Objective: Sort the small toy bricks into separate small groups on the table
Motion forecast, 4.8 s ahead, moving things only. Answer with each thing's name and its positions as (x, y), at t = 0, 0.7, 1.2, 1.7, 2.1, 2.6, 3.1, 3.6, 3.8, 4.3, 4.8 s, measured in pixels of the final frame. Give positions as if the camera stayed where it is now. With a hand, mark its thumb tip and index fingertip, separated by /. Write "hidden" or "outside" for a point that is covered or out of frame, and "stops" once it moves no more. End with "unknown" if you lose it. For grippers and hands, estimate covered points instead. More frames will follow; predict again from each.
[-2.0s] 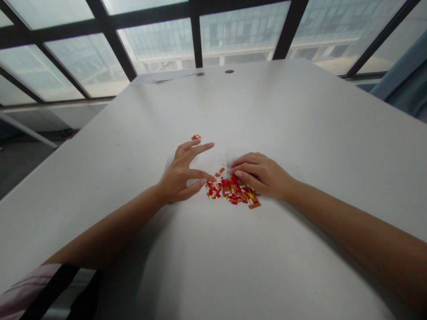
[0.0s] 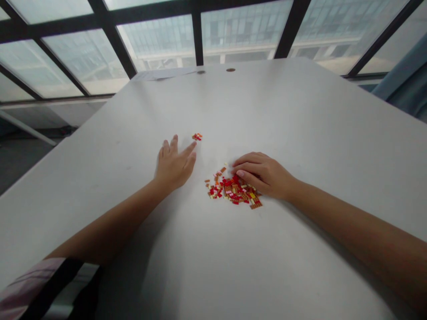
tiny orange-brown brick: (216, 176) (216, 176) (213, 177) (201, 147) (201, 143) (199, 139) hidden hidden hidden hidden hidden
small brown brick: hidden hidden hidden hidden hidden hidden hidden hidden hidden (215, 185) (214, 168)
left hand: (196, 153)/(196, 144) (202, 169)/(213, 173) (205, 175)/(214, 180) (190, 151)/(195, 143) (195, 155)/(197, 143) (194, 152)/(195, 139) (206, 176)/(212, 184) (204, 179)/(212, 182) (204, 181)/(210, 183) (207, 185)/(211, 187) (202, 174)/(214, 172)

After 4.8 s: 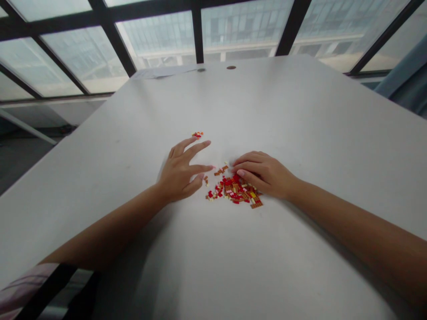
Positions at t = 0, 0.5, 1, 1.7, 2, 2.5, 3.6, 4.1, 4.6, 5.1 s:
small brown brick: (213, 168) (194, 139) (193, 140) (192, 139) (192, 139) hidden hidden hidden hidden hidden
small brown plate: (216, 174) (216, 174) (216, 174) (220, 176) (221, 174) (210, 165) hidden hidden hidden hidden
small brown brick: hidden hidden hidden hidden hidden (222, 175) (222, 175) (221, 172) (215, 165) (197, 141)
left hand: (201, 174)/(213, 171) (190, 153)/(191, 141) (190, 149)/(191, 144) (205, 177)/(218, 177) (206, 177)/(219, 175) (201, 166)/(208, 166) (210, 179)/(222, 178) (211, 179)/(222, 174) (206, 170)/(216, 167) (193, 151)/(197, 142)

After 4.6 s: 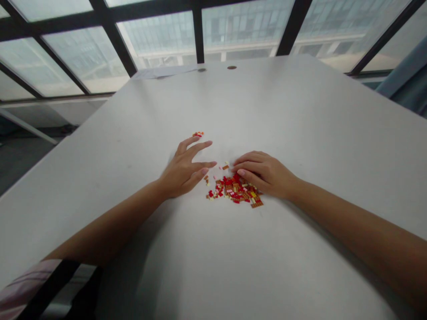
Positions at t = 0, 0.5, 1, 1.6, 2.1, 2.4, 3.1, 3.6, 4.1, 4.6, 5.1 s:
small brown brick: (216, 164) (198, 140) (197, 140) hidden hidden hidden hidden hidden hidden hidden hidden
tiny toy brick: hidden hidden hidden hidden hidden (210, 187) (206, 189) (203, 186) (198, 144) hidden hidden
left hand: (207, 169)/(216, 167) (193, 150)/(197, 141) (195, 151)/(195, 145) (204, 169)/(202, 175) (208, 179)/(209, 183) (208, 181)/(209, 188) (205, 186)/(210, 196) (202, 176)/(202, 189) (196, 156)/(195, 146) (195, 159)/(202, 165) (199, 178)/(208, 186)

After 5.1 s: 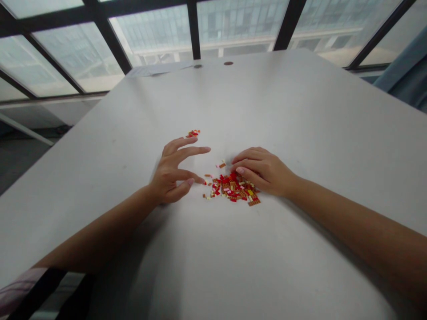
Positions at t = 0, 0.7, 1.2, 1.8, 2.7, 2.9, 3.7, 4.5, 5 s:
small red brick: (204, 183) (192, 138) hidden hidden hidden hidden hidden hidden hidden
small reddish-brown brick: hidden hidden (210, 185) (209, 184) (196, 156) (190, 137) stops
left hand: (195, 178)/(205, 185) (192, 154)/(193, 141) (199, 168)/(207, 161) (201, 185)/(208, 187) (191, 158)/(196, 158) (189, 154)/(189, 140) (197, 182)/(208, 186) (199, 188)/(213, 188) (201, 192)/(215, 192)

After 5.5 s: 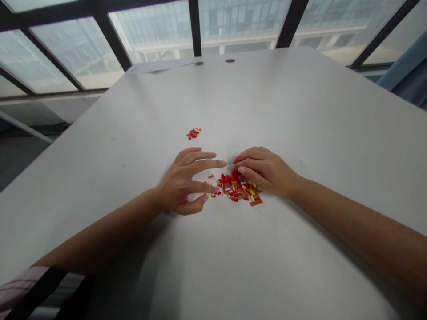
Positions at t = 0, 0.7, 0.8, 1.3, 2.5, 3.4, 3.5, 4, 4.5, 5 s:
small red brick: (218, 189) (216, 178) (216, 178) (217, 175) (217, 172) (201, 158) (197, 147) (193, 141) (196, 138) hidden
left hand: (204, 195)/(217, 195) (204, 182)/(216, 181) (204, 181)/(216, 180) (205, 175)/(215, 177) (206, 174)/(217, 172) (198, 162)/(201, 159) (195, 157)/(196, 148) (188, 149)/(192, 144) (196, 156)/(199, 144) (206, 193)/(222, 186)
right hand: (238, 170)/(232, 173) (238, 171)/(232, 174) (238, 171)/(232, 174) (239, 170)/(232, 173) (234, 178)/(222, 173) (236, 171)/(225, 171) (236, 172)/(226, 172) (237, 172)/(226, 172) (237, 179)/(227, 180) (240, 179)/(234, 183)

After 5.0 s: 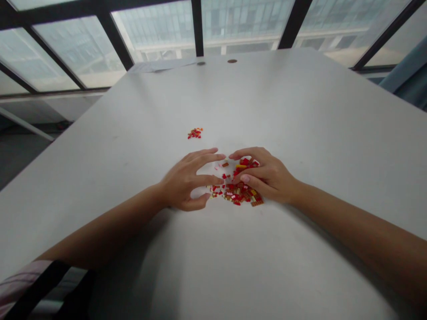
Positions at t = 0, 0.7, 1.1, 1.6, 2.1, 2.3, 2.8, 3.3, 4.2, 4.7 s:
left hand: (207, 192)/(223, 185) (207, 193)/(223, 182) (207, 198)/(228, 186) (207, 192)/(223, 185) (211, 194)/(228, 182) (214, 205)/(231, 191) (214, 200)/(232, 186) (209, 193)/(231, 183) (226, 191)/(230, 193) (226, 188)/(227, 189)
right hand: (241, 177)/(235, 182) (243, 168)/(235, 175) (244, 166)/(237, 174) (243, 166)/(237, 173) (245, 182)/(234, 167) (255, 196)/(238, 178) (259, 197)/(240, 176) (254, 198)/(232, 188) (254, 189)/(248, 190) (257, 189)/(250, 190)

